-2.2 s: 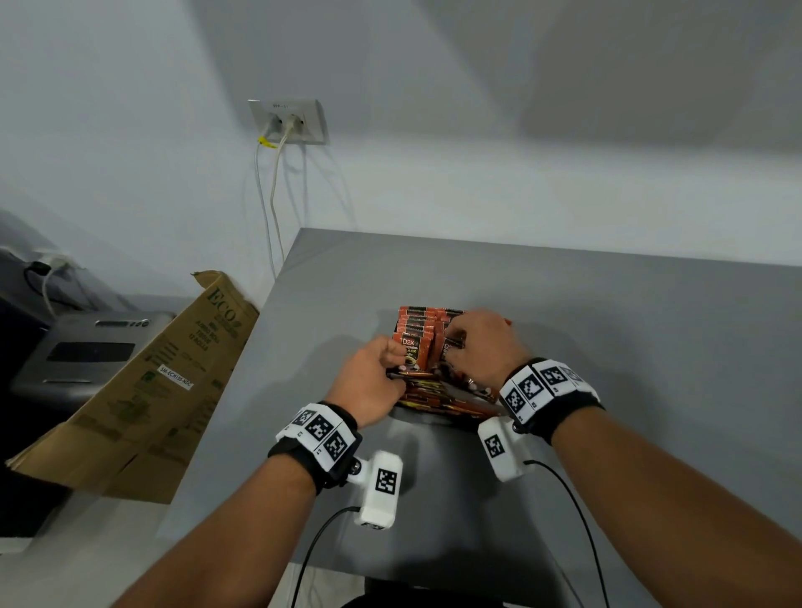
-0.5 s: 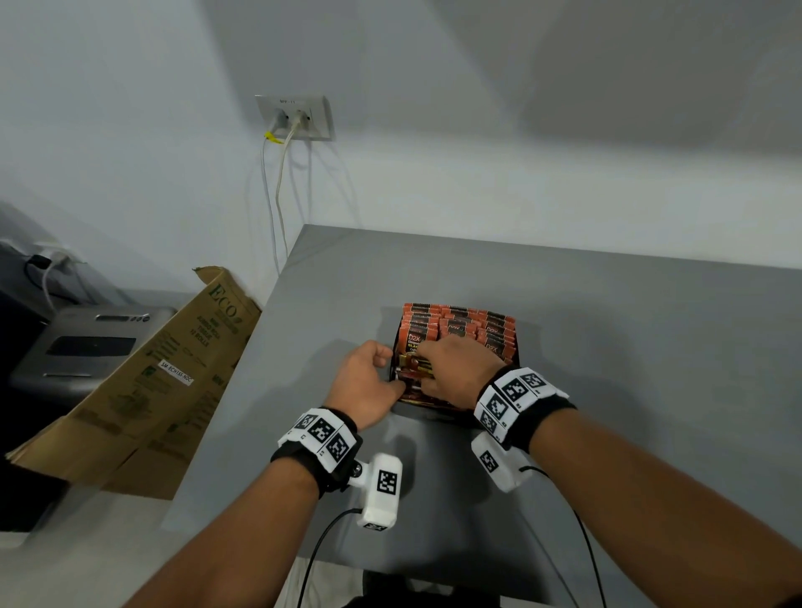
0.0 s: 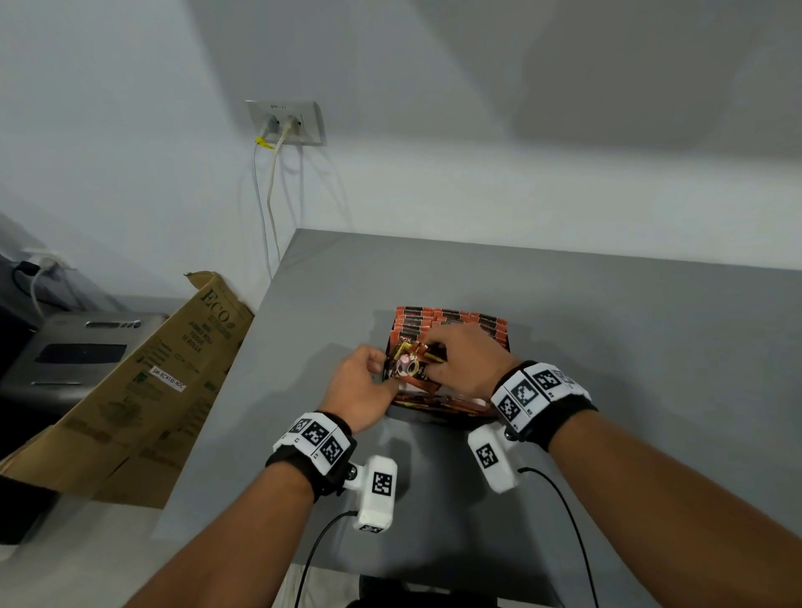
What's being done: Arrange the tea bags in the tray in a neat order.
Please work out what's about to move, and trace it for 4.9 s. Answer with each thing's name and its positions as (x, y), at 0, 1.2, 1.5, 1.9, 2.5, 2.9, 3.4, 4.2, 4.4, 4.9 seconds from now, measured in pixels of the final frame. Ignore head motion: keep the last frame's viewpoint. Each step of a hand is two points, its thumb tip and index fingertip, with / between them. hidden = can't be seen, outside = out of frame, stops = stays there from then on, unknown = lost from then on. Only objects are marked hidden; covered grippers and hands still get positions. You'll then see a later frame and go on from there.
bunch of orange-and-black sachets: (414, 362) (430, 338) (432, 328) (417, 333) (414, 323) (420, 331) (420, 322) (400, 316) (418, 318) (421, 326)
left hand: (397, 378)/(387, 359) (447, 339)/(451, 324) (442, 331)/(439, 311) (436, 342)/(432, 297) (436, 327)/(424, 292) (441, 340)/(440, 314) (443, 335)/(419, 291) (414, 325)/(410, 310) (435, 330)/(426, 303) (436, 334)/(432, 312)
right hand: (425, 366)/(422, 356) (419, 379)/(422, 293) (451, 326)/(454, 316) (477, 309)/(476, 296) (454, 326)/(453, 322) (468, 314)/(465, 309) (456, 315)/(447, 314) (457, 341)/(443, 327) (459, 323)/(447, 311) (450, 319)/(445, 312)

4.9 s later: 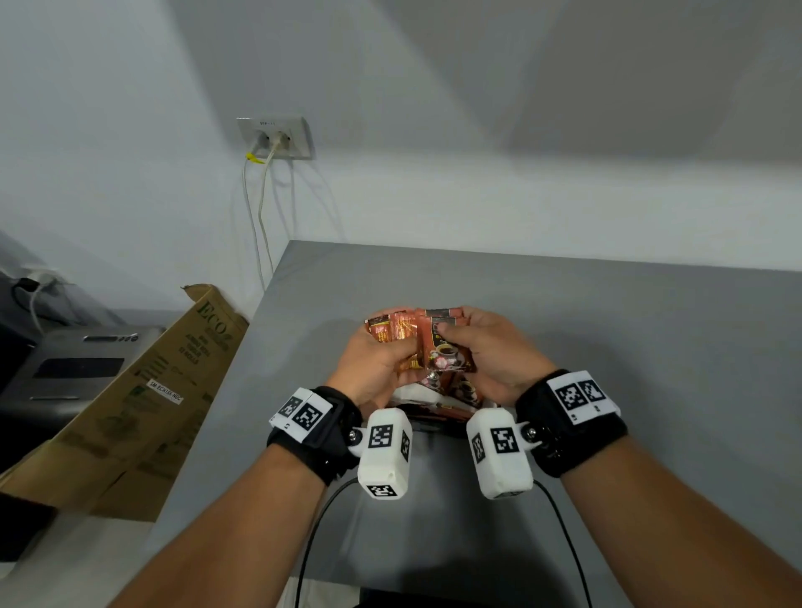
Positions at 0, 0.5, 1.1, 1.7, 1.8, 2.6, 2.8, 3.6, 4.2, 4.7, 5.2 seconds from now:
bunch of orange-and-black sachets: (406, 335) (398, 328) (398, 334) (388, 320) (392, 322) (408, 325) (428, 329) (415, 357) (418, 327) (381, 341) (390, 364)
left hand: (422, 342)/(419, 320) (410, 338)/(401, 305) (417, 342)/(413, 322) (410, 327)/(396, 305) (409, 329)/(396, 302) (411, 337)/(406, 310) (411, 337)/(414, 325) (427, 354)/(447, 340) (447, 344)/(422, 297) (404, 344)/(399, 326) (404, 384)/(402, 355)
right hand: (435, 327)/(429, 321) (444, 328)/(439, 325) (444, 317)/(435, 311) (432, 324)/(431, 321) (445, 315)/(440, 309) (468, 318)/(456, 298) (447, 323)/(445, 292) (410, 390)/(395, 316) (436, 322)/(427, 306) (489, 374)/(483, 370) (475, 396)/(470, 390)

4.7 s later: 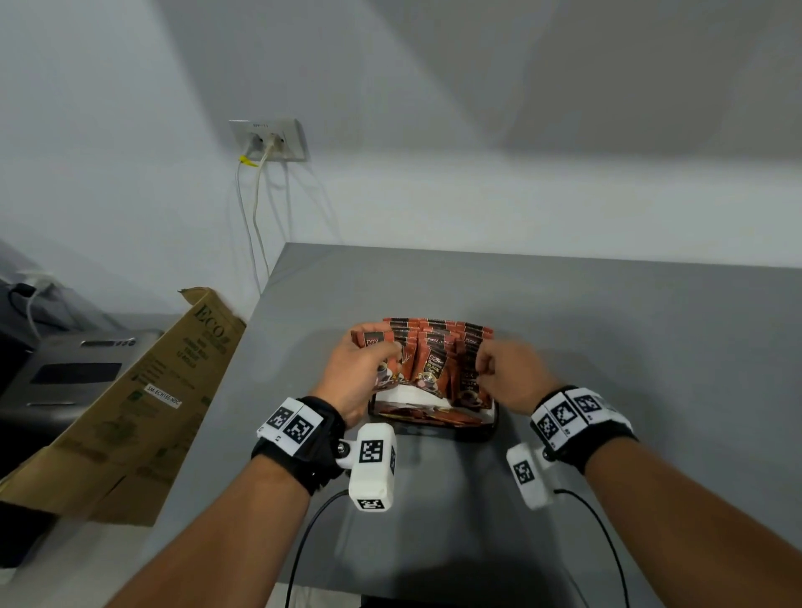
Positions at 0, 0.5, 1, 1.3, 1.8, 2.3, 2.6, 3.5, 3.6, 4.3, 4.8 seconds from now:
bunch of orange-and-black sachets: (376, 345) (386, 368) (385, 368) (405, 359) (410, 376) (399, 372) stops
left hand: (399, 348)/(395, 330) (400, 388)/(398, 359) (402, 393)/(400, 358) (412, 378)/(423, 355) (413, 396)/(425, 375) (408, 393)/(417, 369) (409, 401)/(419, 376) (410, 398)/(417, 372) (410, 395)/(415, 370) (409, 396)/(415, 371) (404, 404)/(415, 375)
right hand: (486, 377)/(479, 372) (472, 399)/(467, 392) (474, 401)/(465, 395) (473, 395)/(471, 388) (468, 393)/(471, 384) (446, 402)/(443, 400) (448, 399)/(437, 392) (444, 391)/(431, 383) (458, 391)/(452, 394) (455, 390)/(446, 395) (429, 401)/(421, 387)

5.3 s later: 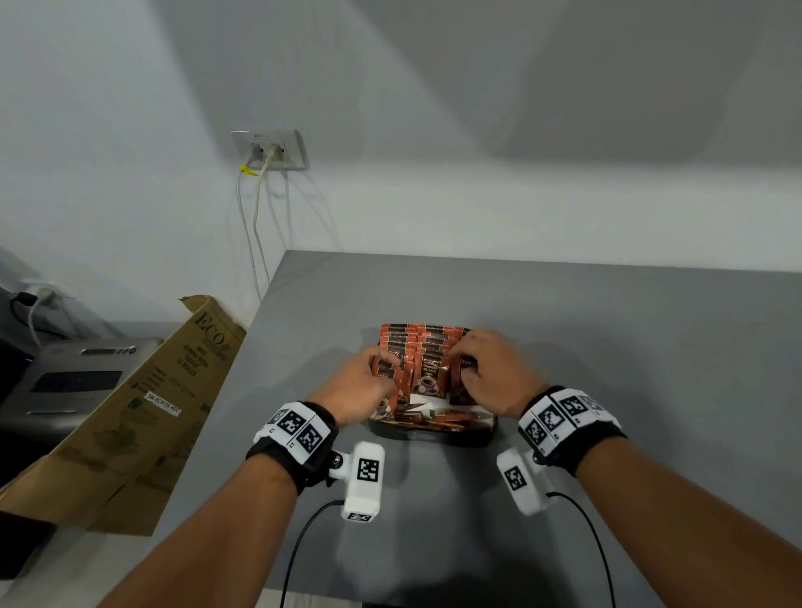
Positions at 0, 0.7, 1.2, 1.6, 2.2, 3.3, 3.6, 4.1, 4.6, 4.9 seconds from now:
bunch of orange-and-black sachets: (386, 371) (394, 351) (385, 357) (401, 361) (363, 358) (335, 370) (341, 372) (345, 373) (342, 355) (338, 370)
single orange-and-black sachet: hidden hidden hidden hidden hidden hidden hidden (390, 383) (395, 350) (394, 382)
left hand: (394, 390)/(403, 366) (417, 369)/(410, 341) (397, 377)/(394, 340) (417, 385)/(407, 342) (375, 375)/(376, 353) (354, 381)/(350, 361) (357, 386)/(356, 366) (356, 384)/(361, 367) (369, 362)/(363, 346) (347, 375)/(357, 359)
right hand: (463, 367)/(446, 356) (456, 348)/(455, 346) (486, 378)/(480, 374) (457, 372)/(463, 347) (442, 371)/(435, 370) (409, 365)/(401, 365) (385, 393)/(400, 410) (381, 392)/(400, 409) (417, 340)/(407, 340) (419, 367)/(398, 372)

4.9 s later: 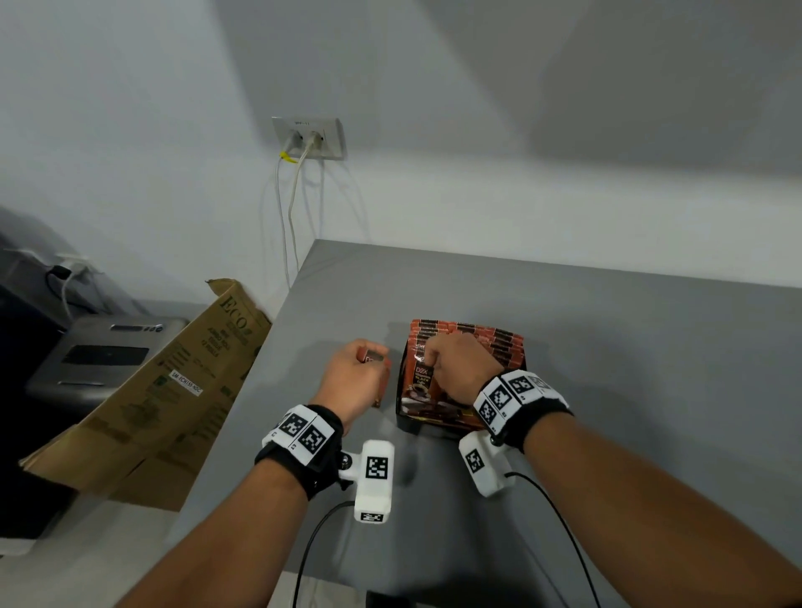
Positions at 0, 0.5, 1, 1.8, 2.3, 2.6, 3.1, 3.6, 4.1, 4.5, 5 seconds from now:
bunch of orange-and-black sachets: (371, 362) (428, 355) hidden hidden hidden hidden hidden hidden hidden hidden hidden
small stack of orange-and-black sachets: (439, 415) (439, 415) (439, 415) (449, 415) (456, 347) (466, 347) (445, 358) (450, 373) (446, 357) (453, 357) (462, 344)
left hand: (379, 368)/(390, 352) (429, 373)/(423, 348) (412, 404)/(430, 374) (434, 405)/(442, 408) (416, 342)/(421, 343) (449, 339)/(451, 339) (451, 340)/(470, 330) (476, 361)/(483, 346) (469, 341)/(463, 318) (477, 345)/(465, 344) (467, 333)/(462, 333)
right hand: (450, 365)/(428, 369) (441, 351)/(434, 344) (471, 372)/(463, 368) (469, 414)/(460, 417) (513, 340)/(503, 344) (494, 321)/(484, 329) (466, 329)/(453, 326) (443, 409)/(432, 338) (457, 367)/(461, 341) (486, 346)/(486, 308) (468, 329)/(470, 329)

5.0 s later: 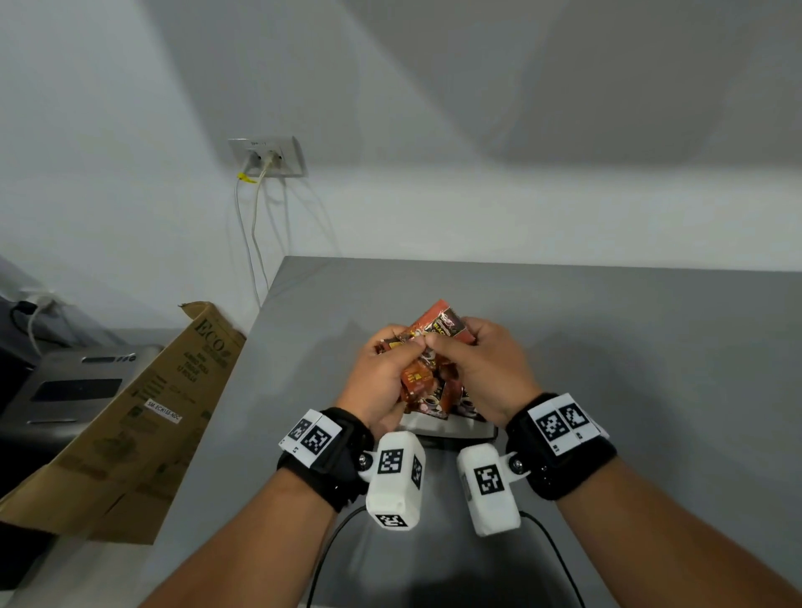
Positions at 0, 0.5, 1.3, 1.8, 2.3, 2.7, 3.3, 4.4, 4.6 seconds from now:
small stack of orange-and-black sachets: (426, 351) (419, 362) (422, 364) (421, 351) (419, 359) (429, 363) (433, 354) (428, 369) (428, 370)
left hand: (427, 341)/(422, 341) (423, 355)/(417, 330) (421, 340)/(419, 340) (405, 355)/(393, 325) (404, 359)/(410, 328) (415, 356)/(416, 351) (435, 369)/(439, 352) (410, 370)/(424, 348) (415, 373)/(415, 346)
right hand: (426, 337)/(430, 336) (455, 353)/(446, 336) (424, 363)/(419, 346) (463, 353)/(454, 338) (453, 340)/(438, 332) (446, 355)/(438, 345) (447, 337)/(441, 324) (451, 350)/(442, 340) (455, 349)/(439, 341)

